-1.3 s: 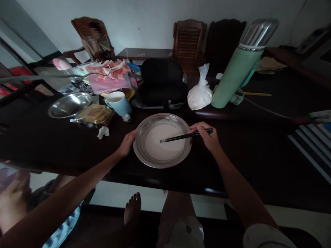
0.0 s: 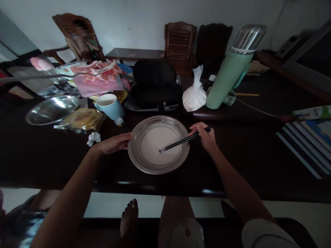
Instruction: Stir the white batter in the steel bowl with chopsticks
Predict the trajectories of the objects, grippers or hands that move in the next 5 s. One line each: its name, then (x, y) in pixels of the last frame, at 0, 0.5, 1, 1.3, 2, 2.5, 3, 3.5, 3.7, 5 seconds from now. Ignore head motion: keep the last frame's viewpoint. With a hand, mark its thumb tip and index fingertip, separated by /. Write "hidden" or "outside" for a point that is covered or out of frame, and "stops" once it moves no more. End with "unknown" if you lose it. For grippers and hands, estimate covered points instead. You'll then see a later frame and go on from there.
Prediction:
pair of black chopsticks: (185, 140) (182, 141) (183, 137) (183, 140) (191, 136) (186, 139) (183, 141) (182, 141) (189, 133) (187, 133)
left hand: (136, 135)/(139, 139) (135, 135)/(139, 141) (132, 137)/(139, 141) (131, 137)/(137, 144) stops

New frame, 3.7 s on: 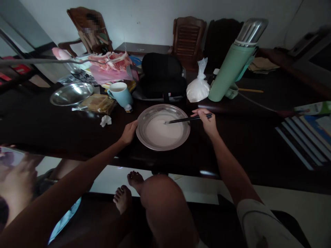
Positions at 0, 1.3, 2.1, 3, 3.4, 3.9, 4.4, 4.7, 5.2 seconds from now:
pair of black chopsticks: (188, 119) (187, 120) (180, 122) (181, 123) (180, 127) (181, 126) (181, 123) (188, 125) (182, 124)
right hand: (199, 110)/(193, 113) (198, 110)/(193, 112) (191, 116)/(186, 119) (191, 115)/(187, 117) (191, 116)/(185, 118) (191, 114)/(186, 116) (191, 114)/(186, 116) (198, 110)/(192, 114) (192, 114)/(187, 116)

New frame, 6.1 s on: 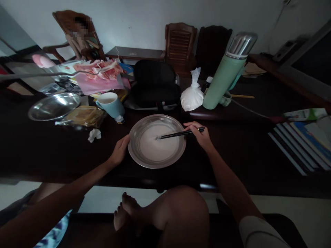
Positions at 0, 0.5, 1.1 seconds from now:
right hand: (190, 126)/(184, 125) (195, 122)/(188, 123) (192, 125)/(184, 127)

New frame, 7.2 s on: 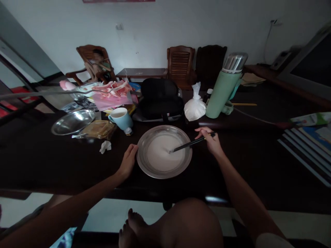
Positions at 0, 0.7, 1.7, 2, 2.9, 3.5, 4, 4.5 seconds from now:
pair of black chopsticks: (192, 143) (191, 141) (188, 147) (193, 145) (186, 146) (190, 141) (192, 145) (185, 146)

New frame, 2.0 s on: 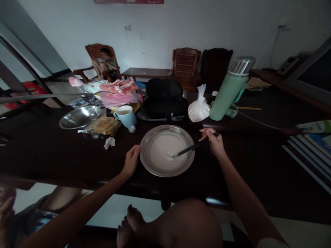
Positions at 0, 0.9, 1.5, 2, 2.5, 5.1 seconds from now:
pair of black chopsticks: (195, 146) (189, 146) (192, 141) (194, 146) (187, 147) (193, 141)
left hand: (143, 145)/(139, 155) (144, 146)/(141, 155) (144, 145)/(141, 155) (143, 146)/(141, 155) (144, 145)/(140, 155) (88, 108)/(87, 121)

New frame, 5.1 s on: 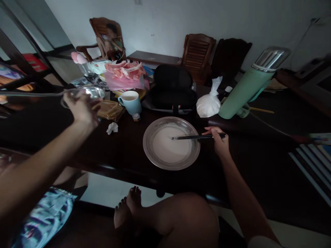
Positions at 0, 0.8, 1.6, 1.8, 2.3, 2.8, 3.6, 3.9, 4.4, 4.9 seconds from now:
pair of black chopsticks: (199, 137) (199, 140) (197, 142) (197, 136) (199, 141) (192, 141) (194, 141) (196, 143) (192, 140) (198, 139)
left hand: (91, 88)/(90, 101) (145, 127)/(144, 133) (148, 128)/(144, 138) stops
right hand: (210, 128)/(204, 130) (212, 129)/(204, 130) (210, 130)/(203, 131) (209, 130)/(203, 130) (212, 129)/(204, 130) (206, 132)/(199, 132) (206, 132)/(199, 132) (208, 131)/(201, 132) (205, 132)/(199, 132) (210, 130)/(203, 131)

